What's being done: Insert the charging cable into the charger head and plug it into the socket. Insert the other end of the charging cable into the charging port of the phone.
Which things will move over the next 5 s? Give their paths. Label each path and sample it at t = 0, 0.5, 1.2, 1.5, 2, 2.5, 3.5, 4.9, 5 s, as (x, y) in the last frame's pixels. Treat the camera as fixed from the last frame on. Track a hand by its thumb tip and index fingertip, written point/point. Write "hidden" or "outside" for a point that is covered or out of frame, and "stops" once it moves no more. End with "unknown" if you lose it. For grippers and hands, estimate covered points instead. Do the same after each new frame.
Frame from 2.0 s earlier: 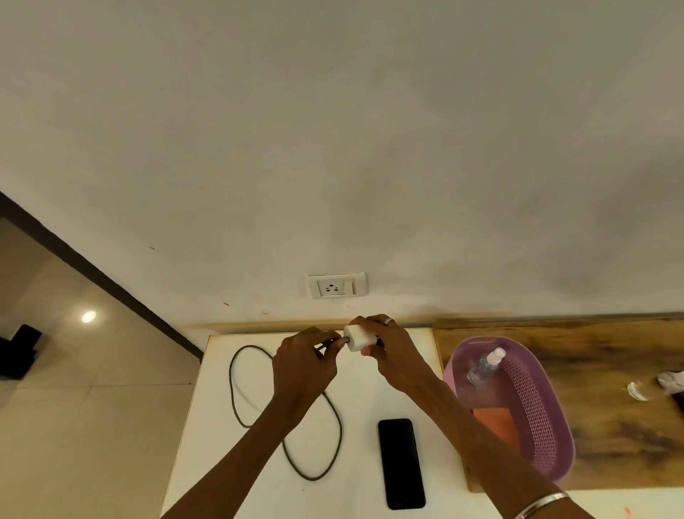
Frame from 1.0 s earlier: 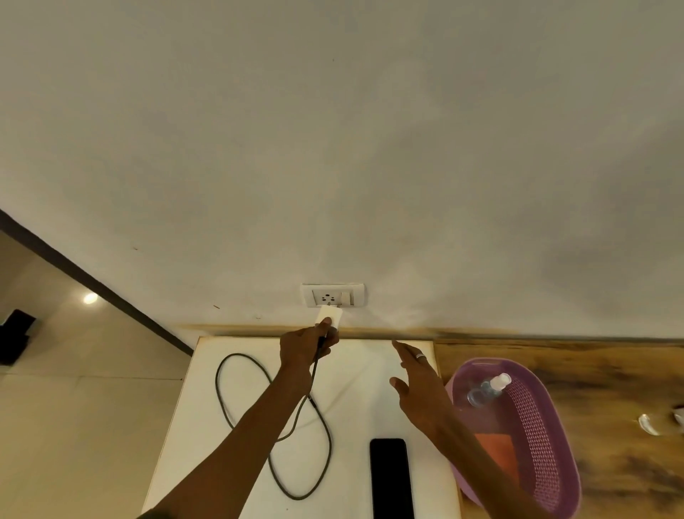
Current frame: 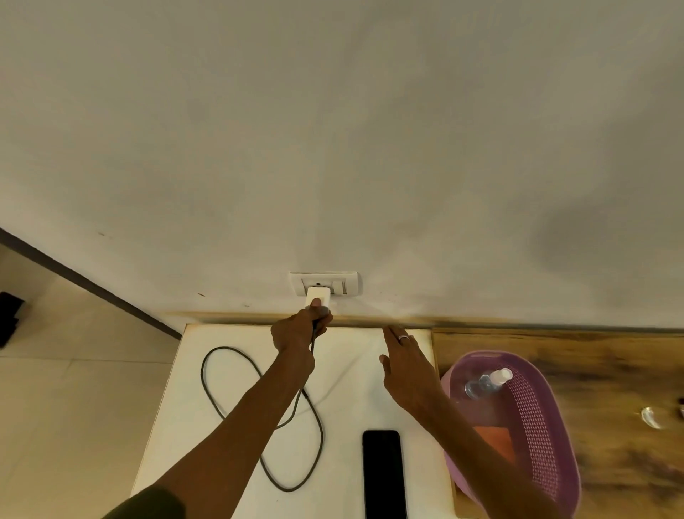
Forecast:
dark charging cable: (279, 426) (286, 427) (284, 429) (260, 439) (261, 434) (262, 434) (261, 438) (266, 453) (267, 453)
black smartphone: (384, 475) (384, 475) (384, 475) (384, 475) (384, 475) (380, 474) (382, 450) (367, 384) (368, 384)
left hand: (323, 309)/(321, 314) (317, 305)/(321, 313) (313, 305)/(296, 309) (320, 381)/(318, 405) (321, 429)/(304, 429) (335, 436)/(327, 426) (335, 415)/(340, 396) (351, 436)/(356, 419) (352, 436)/(356, 418)
right hand: (382, 351)/(386, 322) (386, 365)/(390, 337) (384, 382)/(386, 354) (384, 403)/(385, 374) (360, 467)/(396, 423) (356, 477)/(405, 436) (362, 446)/(374, 428) (390, 372)/(357, 367) (390, 372)/(357, 366)

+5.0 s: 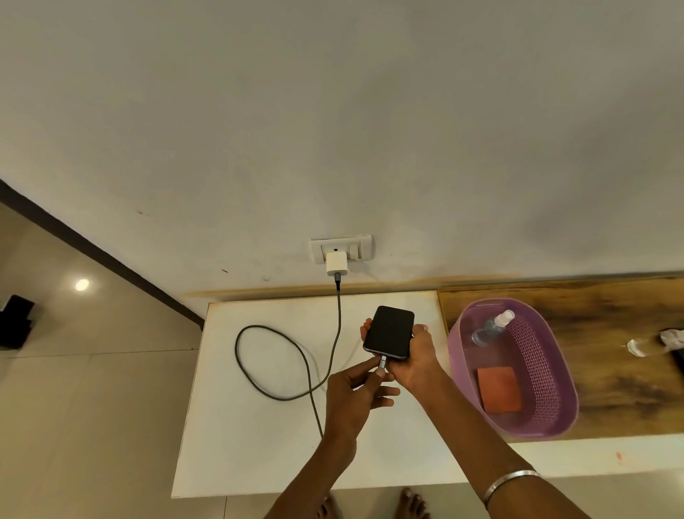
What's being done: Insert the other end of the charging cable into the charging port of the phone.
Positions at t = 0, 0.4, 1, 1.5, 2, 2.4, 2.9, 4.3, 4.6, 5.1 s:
dark charging cable: (309, 392) (314, 391) (324, 394) (332, 392) (334, 391) (338, 388) (337, 387) (332, 391) (292, 406) (292, 406)
black smartphone: (389, 332) (395, 335) (400, 342) (402, 333) (407, 337) (400, 332) (398, 335) (399, 394) stops
left hand: (382, 371)/(383, 358) (388, 372)/(390, 360) (394, 371)/(398, 367) (395, 370)/(400, 373) (399, 372)/(403, 376) (401, 374)/(407, 379) (403, 383)/(404, 383) (340, 423)/(350, 416) (347, 414)/(356, 401) (368, 399)/(365, 373)
right hand: (407, 320)/(377, 319) (415, 324)/(384, 321) (416, 327)/(386, 328) (418, 319)/(382, 323) (423, 325)/(387, 328) (419, 318)/(379, 329) (415, 326)/(402, 332) (408, 385)/(410, 389) (407, 384)/(412, 386) (410, 386)/(414, 373)

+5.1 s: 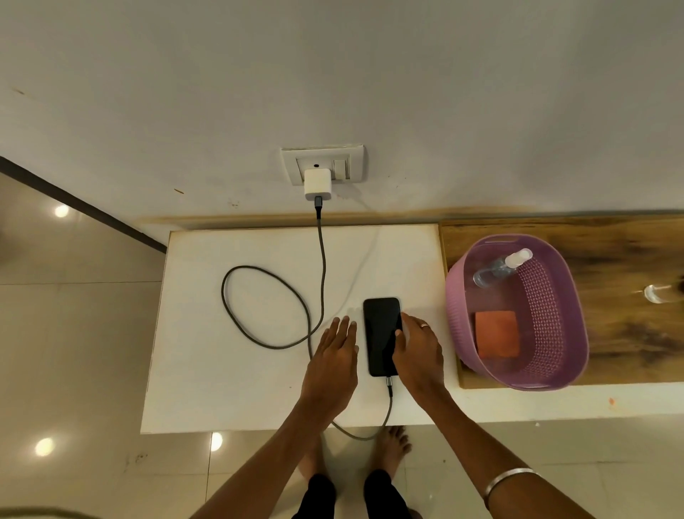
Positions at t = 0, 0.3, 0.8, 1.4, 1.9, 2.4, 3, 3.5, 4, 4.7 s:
dark charging cable: (309, 335) (309, 335) (309, 335) (309, 335) (309, 335) (309, 335) (309, 335) (309, 335) (309, 335) (271, 362)
left hand: (352, 343)/(349, 315) (345, 339)/(349, 307) (313, 297)/(304, 264) (311, 294)/(301, 262) (321, 311)/(312, 277) (307, 339)/(295, 308) (313, 347)/(311, 323) (323, 344)/(318, 314) (314, 309)/(308, 298) (319, 321)/(332, 324)
right hand: (400, 330)/(404, 315) (389, 291)/(390, 267) (357, 246)/(345, 184) (362, 237)/(362, 186) (401, 298)/(407, 257) (420, 347)/(431, 318) (415, 359)/(425, 326) (404, 351)/(422, 319) (392, 363)/(413, 343) (383, 363)/(405, 341)

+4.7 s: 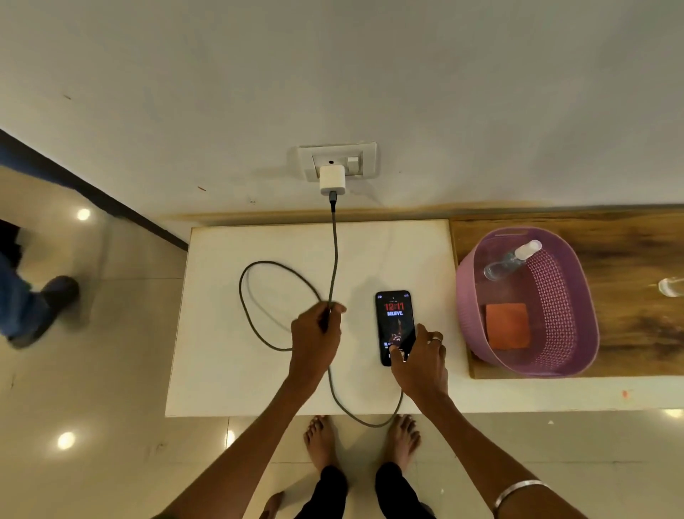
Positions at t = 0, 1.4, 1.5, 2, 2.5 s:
dark charging cable: (286, 349) (329, 329) stops
black smartphone: (395, 326) (386, 311) (387, 305) (383, 281) (383, 280)
left hand: (333, 309)/(345, 312) (308, 353)/(322, 329) (306, 351)/(322, 330) (313, 337)/(320, 325) (315, 335)/(320, 317)
right hand: (394, 352)/(416, 332) (364, 345)/(407, 309) (367, 339)/(408, 301) (369, 313)/(403, 276) (369, 310)/(405, 272)

